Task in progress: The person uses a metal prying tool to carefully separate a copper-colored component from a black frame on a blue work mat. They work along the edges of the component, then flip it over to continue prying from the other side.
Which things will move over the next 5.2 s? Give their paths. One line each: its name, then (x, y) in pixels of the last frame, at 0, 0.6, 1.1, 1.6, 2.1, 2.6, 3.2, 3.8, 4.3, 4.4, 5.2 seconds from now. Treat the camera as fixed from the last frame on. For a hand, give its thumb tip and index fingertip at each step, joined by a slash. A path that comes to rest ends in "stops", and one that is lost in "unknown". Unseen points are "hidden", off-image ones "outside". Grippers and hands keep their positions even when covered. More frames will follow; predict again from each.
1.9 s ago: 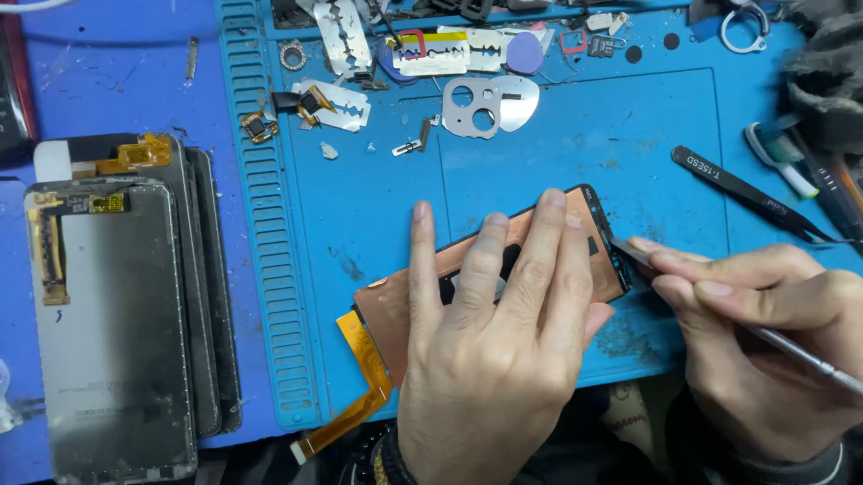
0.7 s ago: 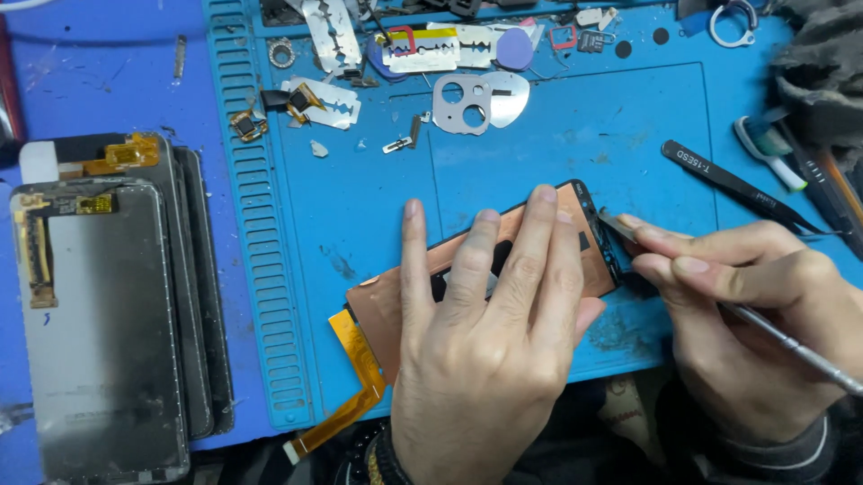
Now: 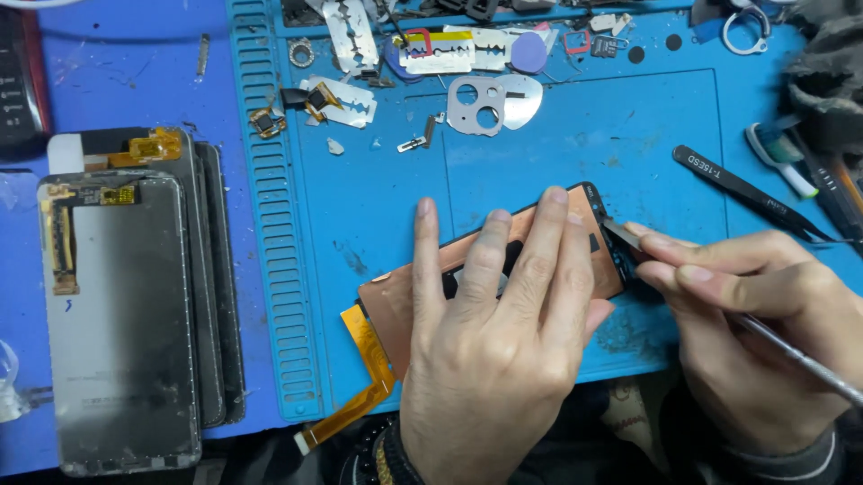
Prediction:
metal prying tool: (738, 315) (732, 309) (732, 311) (729, 314) (736, 316) (742, 316) (764, 359) (726, 392) (732, 399) (728, 378) (730, 386)
left hand: (615, 288)/(575, 219) (613, 286)/(575, 213) (615, 285)/(569, 215) (612, 289)/(574, 213) (612, 291)/(570, 219) (615, 294)/(571, 222) (609, 319)/(591, 232) (606, 318)/(591, 234) (600, 319)/(585, 233) stops
right hand: (647, 266)/(701, 294) (644, 254)/(684, 287) (653, 265)/(706, 295) (644, 271)/(699, 299) (654, 274)/(714, 303) (654, 272)/(711, 300) (685, 346)/(737, 340) (689, 368)/(645, 320) (720, 417)/(663, 360) (704, 371)/(651, 313) (704, 415)/(660, 342)

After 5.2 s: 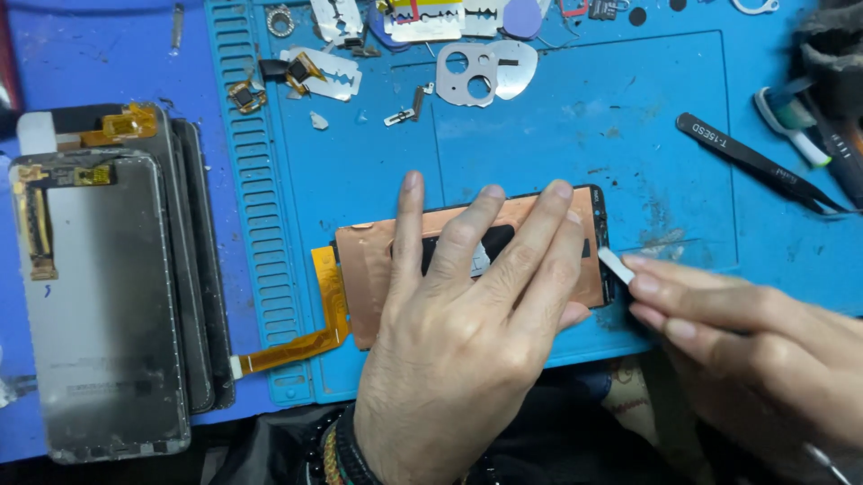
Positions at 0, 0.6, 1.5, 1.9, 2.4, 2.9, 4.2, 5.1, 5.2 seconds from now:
metal prying tool: (727, 368) (712, 355) (741, 351) (729, 346) (729, 343) (730, 347) (713, 342) (717, 353) (725, 352)
left hand: (591, 300)/(576, 214) (588, 300)/(575, 208) (603, 304)/(582, 214) (601, 304)/(579, 214) (606, 303)/(581, 218) (603, 302)/(579, 218) (591, 308)/(585, 202) stops
right hand: (699, 397)/(655, 322) (620, 300)/(652, 309) (664, 304)/(649, 265) (678, 300)/(628, 262) (656, 305)/(628, 262) (680, 304)/(629, 269) (655, 302)/(614, 254) (661, 315)/(621, 267) (669, 318)/(621, 278)

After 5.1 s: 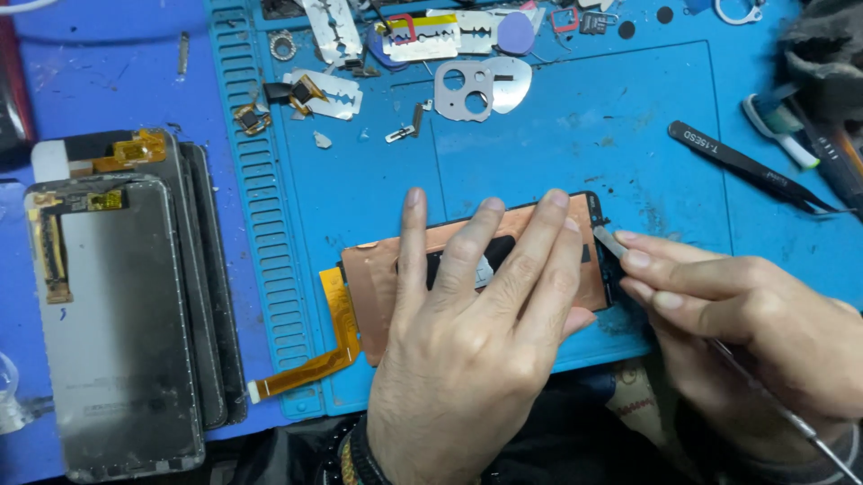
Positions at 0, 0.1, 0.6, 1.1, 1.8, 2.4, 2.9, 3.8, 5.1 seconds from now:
right hand: (661, 312)/(620, 266) (669, 314)/(620, 277) (658, 308)/(637, 260) (639, 309)/(655, 299) (667, 323)/(644, 291) (676, 315)/(626, 273) (682, 320)/(634, 276) (663, 299)/(618, 257) (675, 321)/(627, 277)

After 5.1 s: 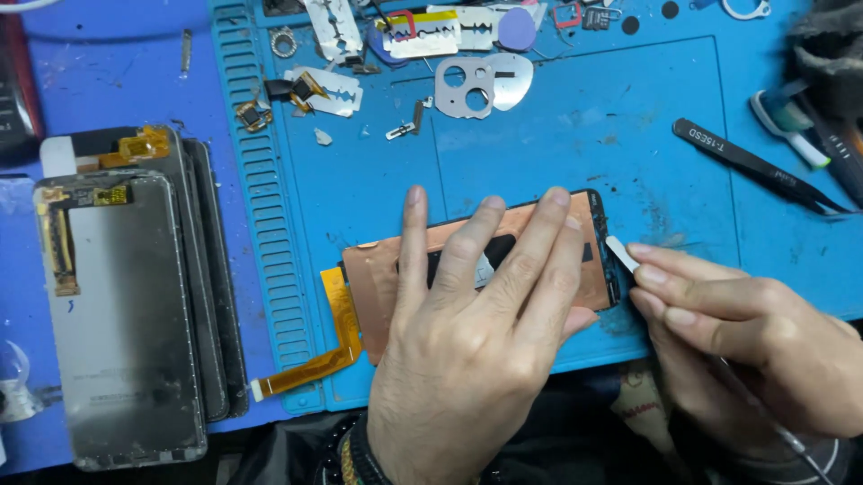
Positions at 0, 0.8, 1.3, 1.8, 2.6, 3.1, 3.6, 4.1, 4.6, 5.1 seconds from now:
metal prying tool: (721, 364) (715, 351) (724, 350) (717, 351) (718, 356) (727, 358) (718, 363) (711, 367) (721, 358) (759, 351)
right hand: (681, 323)/(633, 278) (673, 305)/(626, 263) (683, 305)/(635, 262) (673, 304)/(629, 262) (676, 309)/(629, 269) (662, 319)/(638, 275) (676, 318)/(626, 280) (647, 328)/(665, 311) (643, 307)/(642, 285) (672, 263)/(676, 316)

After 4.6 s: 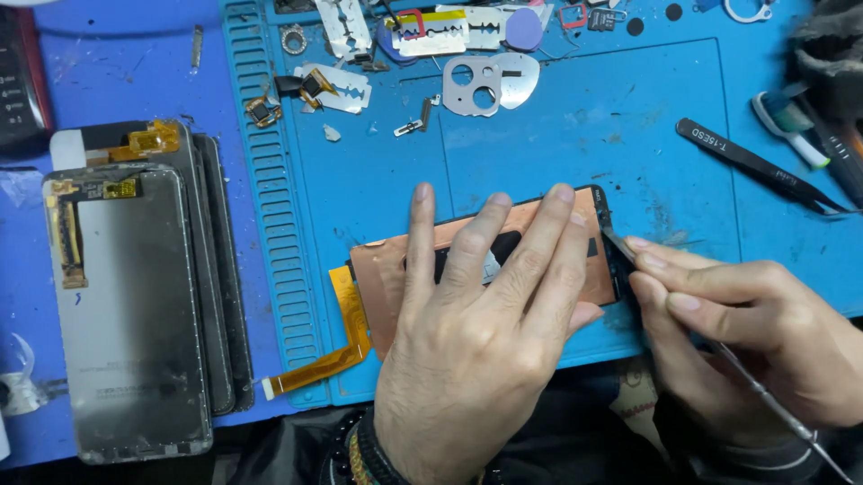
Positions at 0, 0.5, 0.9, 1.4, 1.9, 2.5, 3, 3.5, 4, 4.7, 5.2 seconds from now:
metal prying tool: (721, 350) (758, 341) (855, 170) (715, 229) (819, 232) (746, 227) (791, 199) (837, 165) (800, 261) (733, 344) (730, 335)
left hand: (602, 305)/(587, 205) (602, 305)/(584, 212) (601, 302)/(584, 221) (605, 281)/(599, 241) (609, 299)/(589, 235) (601, 289)/(607, 249) (602, 307)/(586, 244) (610, 324)/(623, 221) (606, 300)/(578, 240) (605, 303)/(573, 232) (605, 298)/(572, 232)
right hand: (644, 302)/(643, 280) (672, 257)/(676, 308) (807, 177)/(746, 174) (634, 229)/(631, 227) (726, 203)/(702, 187) (632, 253)/(628, 191) (720, 150)/(698, 178) (797, 161)/(739, 144) (738, 226)/(785, 248) (666, 291)/(666, 296) (653, 275)/(662, 272)

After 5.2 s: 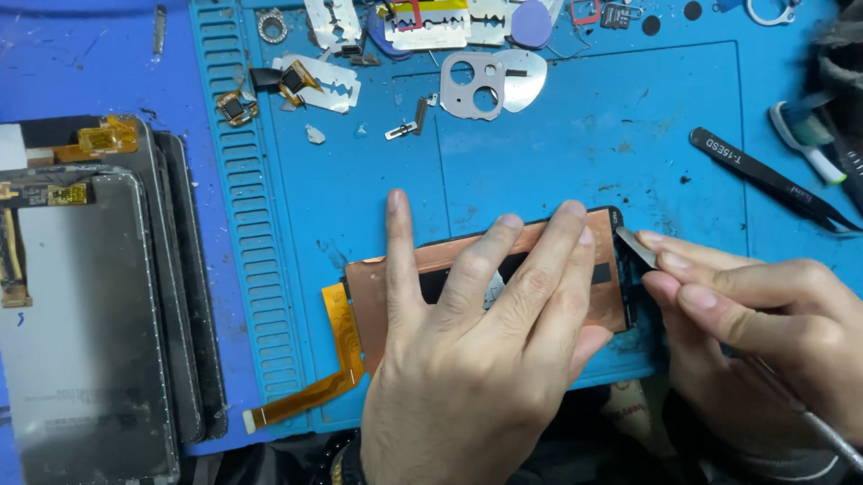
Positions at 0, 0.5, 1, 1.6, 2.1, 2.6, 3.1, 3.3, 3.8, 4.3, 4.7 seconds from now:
metal prying tool: (744, 352) (752, 344) (757, 341) (756, 343) (757, 335) (753, 332) (753, 332) (753, 339) (761, 338) (764, 336) (760, 326)
right hand: (662, 285)/(675, 284) (662, 278)/(668, 283) (676, 264)/(688, 297) (669, 272)/(671, 286) (668, 271)/(656, 264) (662, 264)/(663, 276) (662, 268)/(673, 284) (666, 276)/(672, 287) (671, 269)/(682, 290) (670, 263)/(715, 295) (668, 248)/(700, 278)

